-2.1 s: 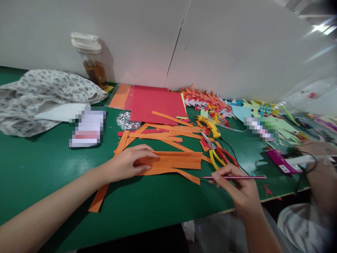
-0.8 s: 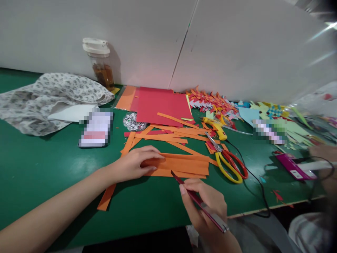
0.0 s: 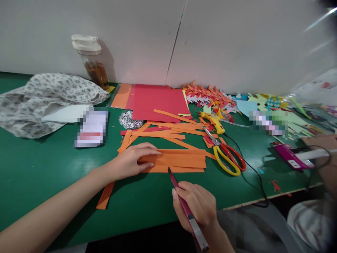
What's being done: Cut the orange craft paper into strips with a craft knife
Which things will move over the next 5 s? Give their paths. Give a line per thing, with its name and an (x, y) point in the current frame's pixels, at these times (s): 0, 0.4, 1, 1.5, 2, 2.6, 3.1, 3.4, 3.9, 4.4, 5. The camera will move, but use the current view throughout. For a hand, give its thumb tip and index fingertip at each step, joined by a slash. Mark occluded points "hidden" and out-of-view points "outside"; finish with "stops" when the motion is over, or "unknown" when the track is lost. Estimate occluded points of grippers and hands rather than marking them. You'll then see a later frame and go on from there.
pink craft knife: (186, 208) (196, 203) (202, 170) (205, 170) (205, 170) (206, 169) (209, 174) (208, 176) (199, 181) (190, 179) (198, 176)
right hand: (177, 190)/(175, 195) (182, 187)/(182, 190) (188, 165)/(190, 170) (190, 164)/(192, 171) (191, 165)/(193, 171) (192, 164)/(194, 170) (194, 167)/(196, 175) (193, 169)/(195, 177) (185, 175)/(188, 181) (177, 175)/(179, 175) (185, 172)/(186, 177)

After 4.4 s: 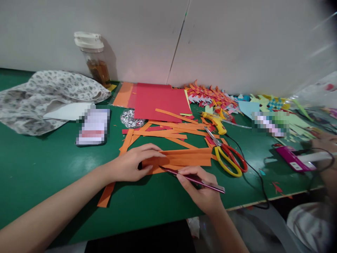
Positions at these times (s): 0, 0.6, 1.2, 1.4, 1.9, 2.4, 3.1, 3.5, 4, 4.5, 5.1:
pink craft knife: (192, 179) (200, 177) (210, 175) (205, 181) (194, 178) (201, 181) (191, 181) (196, 178) (192, 181) (199, 177) (193, 178)
right hand: (179, 175)/(180, 175) (186, 172)/(187, 177) (196, 168)/(197, 175) (190, 173)/(191, 177) (181, 174)/(181, 177) (189, 174)/(190, 179) (178, 178)/(179, 179) (183, 174)/(183, 177) (180, 178)/(182, 179) (186, 172)/(187, 176) (181, 174)/(182, 177)

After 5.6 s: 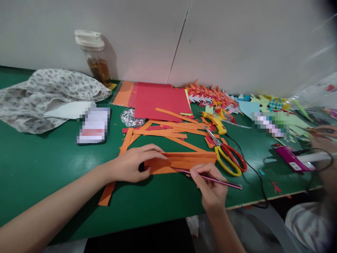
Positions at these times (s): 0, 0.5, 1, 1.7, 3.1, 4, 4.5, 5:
pink craft knife: (207, 178) (206, 178) (206, 178) (191, 171) (185, 176) (189, 172) (183, 175) (190, 176)
folded orange paper sheet: (179, 163) (177, 159) (175, 156) stops
left hand: (146, 168)/(168, 161) (146, 167)/(167, 159) (145, 168)/(166, 154) stops
right hand: (194, 170)/(195, 176) (193, 170)/(195, 179) (192, 170)/(194, 177) (178, 166)/(179, 173) (173, 171)/(173, 176) (177, 167)/(178, 174) (171, 170)/(172, 176) (177, 170)/(178, 175)

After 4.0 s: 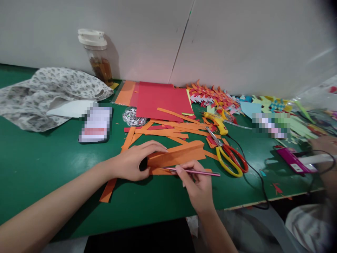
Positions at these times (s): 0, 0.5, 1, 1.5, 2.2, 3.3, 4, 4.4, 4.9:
pink craft knife: (191, 171) (185, 175) (192, 176) (200, 174) (196, 179) (194, 179) (193, 179) (193, 179) (196, 183)
left hand: (147, 167)/(167, 154) (148, 168)/(167, 154) (148, 167)/(168, 154) (147, 167)/(167, 153) (155, 166)/(167, 151) (158, 166)/(162, 154) (156, 168)/(162, 154) (152, 167)/(161, 154) (151, 166)/(160, 152)
right hand: (179, 167)/(180, 174) (173, 170)/(173, 175) (179, 169)/(180, 175) (185, 166)/(186, 174) (182, 171)/(183, 180) (181, 172)/(183, 180) (181, 172)/(184, 180) (180, 173)/(184, 181) (181, 176)/(185, 182)

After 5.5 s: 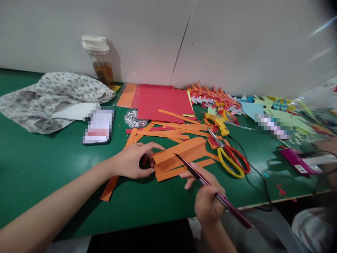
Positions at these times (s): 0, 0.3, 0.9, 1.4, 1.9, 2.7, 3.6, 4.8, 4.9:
pink craft knife: (210, 188) (205, 185) (203, 158) (192, 161) (189, 163) (188, 162) (188, 163) stops
left hand: (152, 169)/(164, 151) (151, 163)/(163, 145) (152, 175)/(157, 175) (152, 177)/(157, 179) (151, 175)/(155, 179) stops
right hand: (207, 184)/(190, 165) (195, 172)/(183, 174) (185, 151)/(180, 162) (166, 162)/(178, 167) (163, 165)/(174, 169) stops

